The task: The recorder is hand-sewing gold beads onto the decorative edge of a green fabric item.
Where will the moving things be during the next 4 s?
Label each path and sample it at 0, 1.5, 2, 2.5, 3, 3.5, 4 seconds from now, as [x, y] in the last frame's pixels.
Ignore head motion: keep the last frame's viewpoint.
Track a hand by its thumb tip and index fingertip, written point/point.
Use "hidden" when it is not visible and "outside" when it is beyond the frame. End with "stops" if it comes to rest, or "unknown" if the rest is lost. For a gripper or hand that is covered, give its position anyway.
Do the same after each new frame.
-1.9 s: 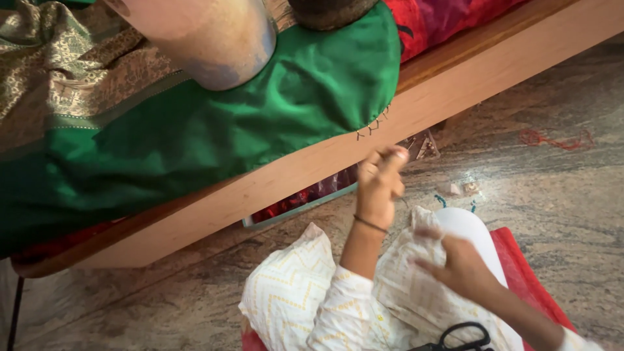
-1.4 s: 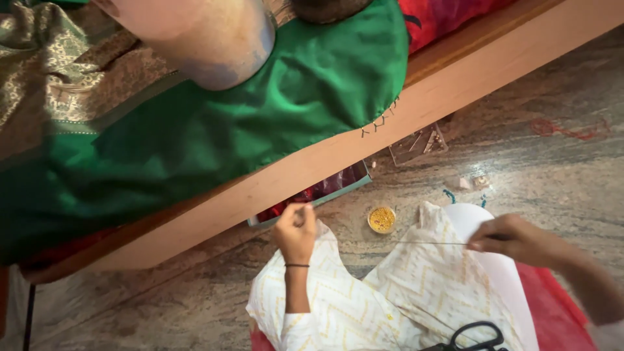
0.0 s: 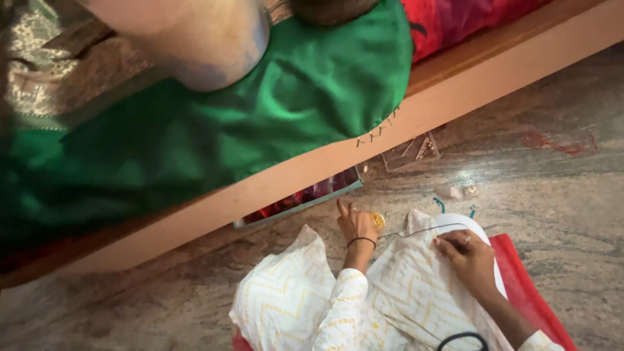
needle with dark green thread: [424, 230] [379, 213] [367, 180] [353, 169] [350, 161] [351, 161] [346, 153]
green saree with gold brocade: [195, 132] [195, 132] [195, 132] [170, 134] [169, 134] [175, 129] [177, 125]
left hand: [376, 225]/[367, 217] [368, 209]/[376, 206] [358, 195]/[355, 189] [337, 153]/[339, 154] [338, 155]/[340, 155] [342, 155]/[344, 157] [348, 153]/[342, 172]
right hand: [439, 242]/[440, 237] [382, 215]/[384, 208] [400, 170]/[397, 163] [367, 157]/[364, 151] [357, 160]/[356, 156] [355, 159]/[355, 155] [362, 151]/[363, 138]

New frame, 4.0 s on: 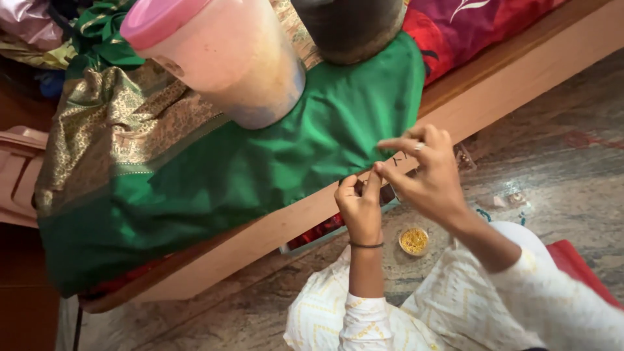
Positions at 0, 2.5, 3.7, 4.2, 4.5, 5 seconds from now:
needle with dark green thread: [375, 170] [406, 172] [388, 212] [396, 254] [438, 252] [425, 234]
left hand: [376, 170]/[373, 189] [392, 202]/[390, 197] [392, 248]/[383, 246] [375, 217]/[375, 212] [395, 173]/[399, 169] [396, 175]/[400, 175]
right hand: [389, 166]/[389, 155] [542, 192]/[539, 178] [400, 232]/[393, 227] [424, 316]/[427, 315] outside [420, 183]/[414, 174]

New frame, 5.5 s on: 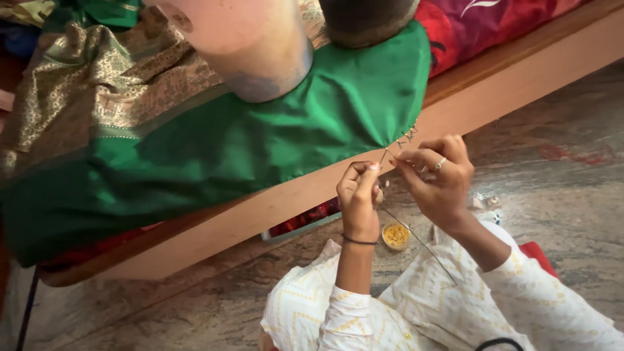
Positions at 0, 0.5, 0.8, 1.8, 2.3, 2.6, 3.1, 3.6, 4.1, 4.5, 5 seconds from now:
needle with dark green thread: [400, 222] [400, 228] [393, 180] [388, 203] [390, 167] [388, 177] [389, 170] [388, 174] [398, 163] [395, 165] [386, 172]
left hand: [372, 165]/[375, 167] [383, 153]/[388, 167] [383, 144]/[386, 160] [384, 154]/[388, 153] [384, 161]/[386, 157] [378, 180]/[380, 177] [377, 176]/[375, 174] [381, 142]/[393, 156] [391, 162]/[390, 154] [387, 161]/[386, 158] [373, 180]/[373, 179]
right hand: [399, 160]/[403, 152] [406, 170]/[397, 165] [403, 166]/[397, 155] [394, 164]/[396, 156] [398, 163]/[398, 160] [403, 169]/[401, 166] [407, 162]/[403, 162] [400, 181]/[388, 172] [408, 151]/[403, 151] [402, 169]/[402, 159] [404, 173]/[403, 170]

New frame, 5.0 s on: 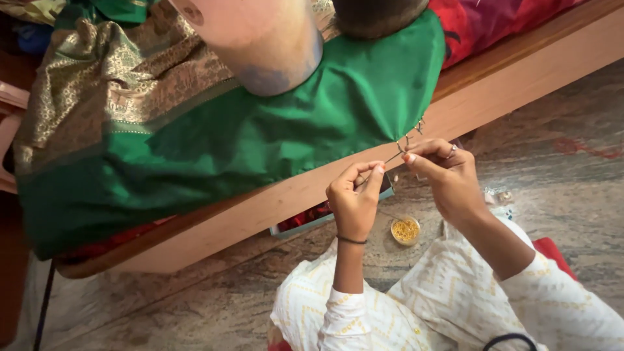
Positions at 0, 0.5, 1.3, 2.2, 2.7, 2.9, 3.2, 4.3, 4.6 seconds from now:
black-handled scissors: [507, 343] [507, 343] outside [507, 206] [488, 175] [488, 175] [501, 243] outside [462, 324]
needle with dark green thread: [392, 159] [391, 172] [398, 187] [390, 153] [384, 153] [384, 163] [382, 187] [413, 183] [429, 215]
green saree with gold brocade: [236, 132] [236, 132] [242, 129] [236, 131] [236, 131] [236, 131] [234, 133] [230, 131] [245, 118]
left hand: [379, 167]/[379, 167] [390, 167]/[391, 169] [401, 148]/[402, 143] [389, 155]/[391, 157] [383, 156]/[385, 158] [383, 155]/[384, 156] [383, 150]/[379, 146] [411, 135]/[409, 135] [416, 172]/[415, 172]
right hand: [410, 159]/[409, 156] [410, 147]/[409, 148] outside/[534, 350] [517, 246]/[531, 234] [502, 212]/[515, 192] [508, 214]/[518, 196] [514, 281]/[513, 254] outside [431, 226]/[426, 200]

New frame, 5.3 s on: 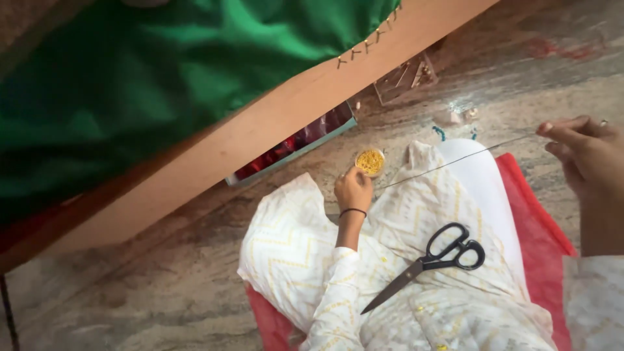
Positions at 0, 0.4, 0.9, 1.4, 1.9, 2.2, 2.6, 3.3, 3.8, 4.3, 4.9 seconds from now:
needle with dark green thread: [458, 160] [442, 168] [440, 168] [376, 170] [364, 174] [362, 171] [365, 164] [375, 103] [335, 118] [332, 110] [331, 121]
green saree with gold brocade: [146, 63] [146, 63] [146, 63] [146, 63] [146, 63] [146, 63] [146, 63] [134, 96] [122, 102] [123, 103] [129, 102]
left hand: [365, 174]/[362, 172] [378, 165]/[373, 161] [381, 153]/[384, 150] [360, 169]/[372, 162] [354, 174]/[363, 167] [352, 171]/[361, 165] [355, 166]/[357, 159] [321, 109]/[320, 102] [322, 109]/[326, 116] [319, 110]/[321, 124] [319, 109]/[320, 125]
right hand: [543, 136]/[548, 138] [486, 162]/[487, 161] [459, 150]/[453, 144] [385, 177]/[389, 175] [372, 184]/[378, 181] [368, 180]/[374, 177] [368, 168]/[367, 159] [446, 57]/[438, 66] [341, 115]/[336, 110] [339, 115]/[336, 108] [339, 122]/[340, 113]

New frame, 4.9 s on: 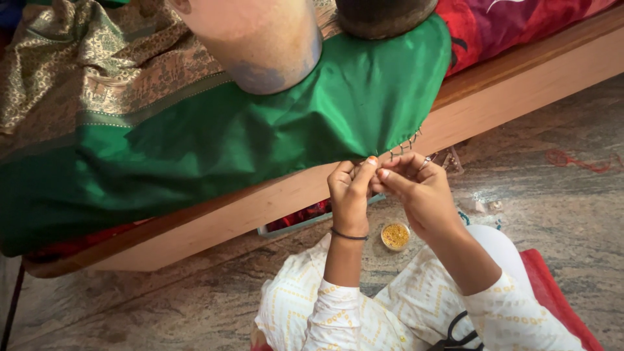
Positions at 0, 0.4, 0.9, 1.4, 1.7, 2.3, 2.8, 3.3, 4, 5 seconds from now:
needle with dark green thread: [379, 170] [382, 166] [383, 167] [377, 163] [368, 218] [403, 246] [413, 259] [388, 187] [386, 200] [385, 197]
green saree with gold brocade: [224, 129] [224, 129] [226, 129] [226, 132] [222, 132] [222, 132] [216, 135] [228, 144] stops
left hand: [370, 158]/[369, 171] [371, 158]/[370, 171] [371, 158]/[369, 173] [367, 162]/[365, 174] [368, 192]/[374, 188] [367, 170]/[374, 165] [362, 166]/[369, 163] [378, 209]/[377, 200] [374, 221]/[376, 214] [376, 222]/[377, 216]
right hand: [386, 171]/[388, 165] [387, 169]/[385, 164] [385, 166]/[383, 162] [380, 167]/[380, 163] [374, 292]/[377, 292] [431, 347]/[434, 350] outside [435, 236]/[414, 224] [408, 208]/[395, 204] [411, 213]/[394, 209]

